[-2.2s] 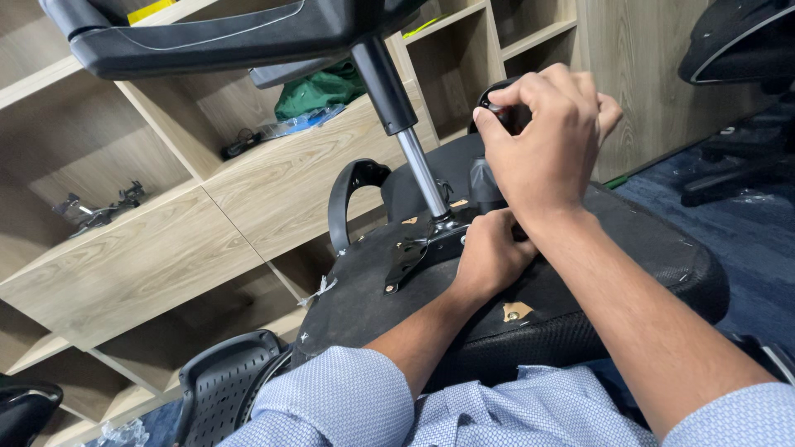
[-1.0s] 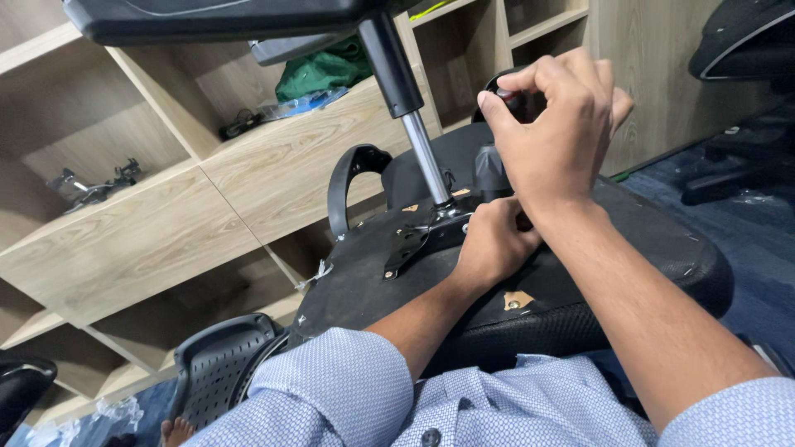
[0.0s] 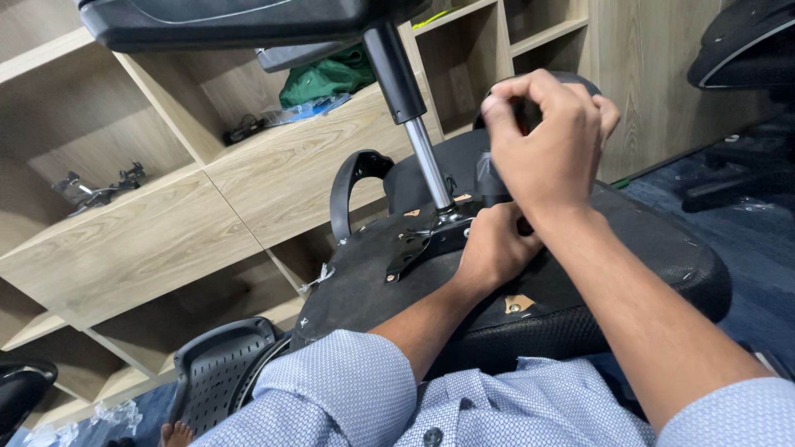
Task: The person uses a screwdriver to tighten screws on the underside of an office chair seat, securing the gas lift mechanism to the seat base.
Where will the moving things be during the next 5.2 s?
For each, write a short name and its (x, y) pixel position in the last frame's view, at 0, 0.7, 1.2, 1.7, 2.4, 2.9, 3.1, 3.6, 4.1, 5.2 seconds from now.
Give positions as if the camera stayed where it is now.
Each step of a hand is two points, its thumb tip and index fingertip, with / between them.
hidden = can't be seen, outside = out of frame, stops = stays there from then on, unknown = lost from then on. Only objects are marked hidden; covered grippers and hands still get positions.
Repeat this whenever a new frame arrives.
red and black handled screwdriver: (522, 117) (517, 114) (523, 112) (533, 111) (522, 114) (533, 115) (527, 111) (528, 107) (538, 112) (528, 112)
left hand: (544, 233)/(529, 224) (549, 230)/(538, 217) (549, 229)/(540, 219) (549, 232)/(542, 221) (549, 231)/(544, 216) (550, 234)/(540, 224) (550, 234)/(540, 223) (549, 232)/(542, 220) (549, 234)/(539, 222) (554, 233)/(538, 227)
right hand: (492, 101)/(495, 101) (485, 106)/(502, 105) (496, 100)/(507, 95) (498, 93)/(498, 94) (490, 103)/(510, 94) (508, 96)/(502, 94) (496, 101)/(511, 96) (499, 94)/(510, 90) (509, 95)/(508, 92) (497, 99)/(498, 97)

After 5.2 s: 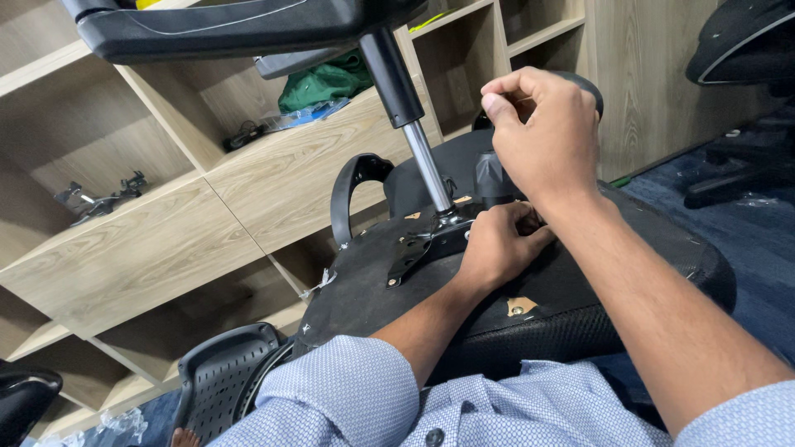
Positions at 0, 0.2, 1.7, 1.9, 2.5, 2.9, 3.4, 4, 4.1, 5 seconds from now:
left hand: (552, 231)/(537, 224) (553, 230)/(538, 225) (549, 227)/(540, 221) (549, 228)/(538, 224) (547, 226)/(534, 221) (547, 225)/(538, 219) (547, 227)/(544, 209) stops
right hand: (491, 98)/(492, 96) (491, 91)/(492, 98) (490, 99)/(495, 100) (485, 97)/(493, 100) (477, 111)/(496, 105) (490, 104)/(492, 96) (491, 99)/(503, 96) (480, 99)/(488, 92) (501, 100)/(500, 99) (480, 109)/(501, 103)

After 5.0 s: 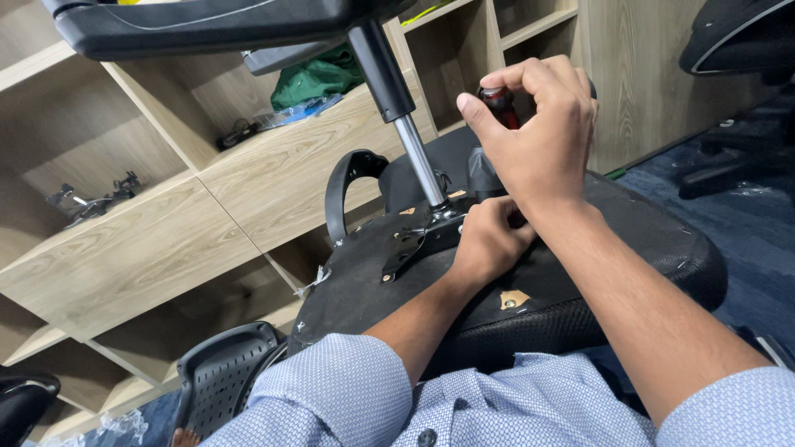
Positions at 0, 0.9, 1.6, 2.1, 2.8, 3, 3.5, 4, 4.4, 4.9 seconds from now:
right hand: (473, 106)/(494, 100) (474, 94)/(488, 100) (482, 103)/(483, 97) (477, 100)/(478, 94) (486, 97)/(488, 87) (464, 114)/(482, 98) (467, 106)/(482, 100) (466, 107)/(486, 102) (481, 102)/(489, 97) (481, 101)/(490, 92)

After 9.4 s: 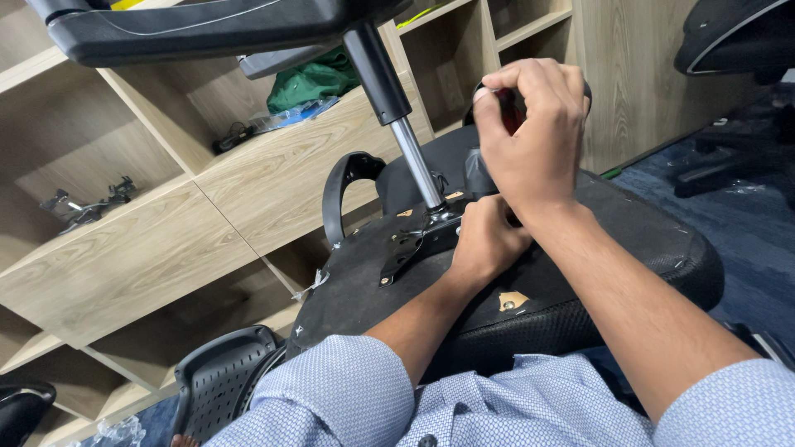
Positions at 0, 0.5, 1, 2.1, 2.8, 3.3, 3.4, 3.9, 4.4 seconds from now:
right hand: (487, 94)/(492, 94) (471, 103)/(487, 100) (471, 108)/(490, 101) (471, 111)/(486, 99) (490, 96)/(489, 93) (492, 95)/(497, 95) (494, 95)/(499, 94) (496, 97)/(492, 89) (490, 102)/(489, 97)

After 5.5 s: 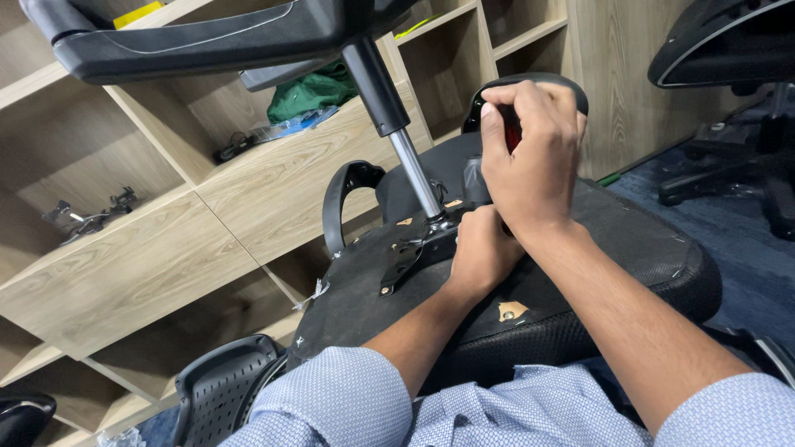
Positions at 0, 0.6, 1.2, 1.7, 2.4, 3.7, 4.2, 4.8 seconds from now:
red and black handled screwdriver: (512, 130) (512, 130) (511, 129) (513, 130) (503, 129) (499, 129) stops
right hand: (483, 115)/(486, 108) (484, 112)/(486, 110) (481, 110)/(486, 103) (487, 111)/(490, 105) (471, 116)/(485, 105) (470, 119)/(487, 115) (465, 121)/(480, 116) (463, 124)/(480, 114)

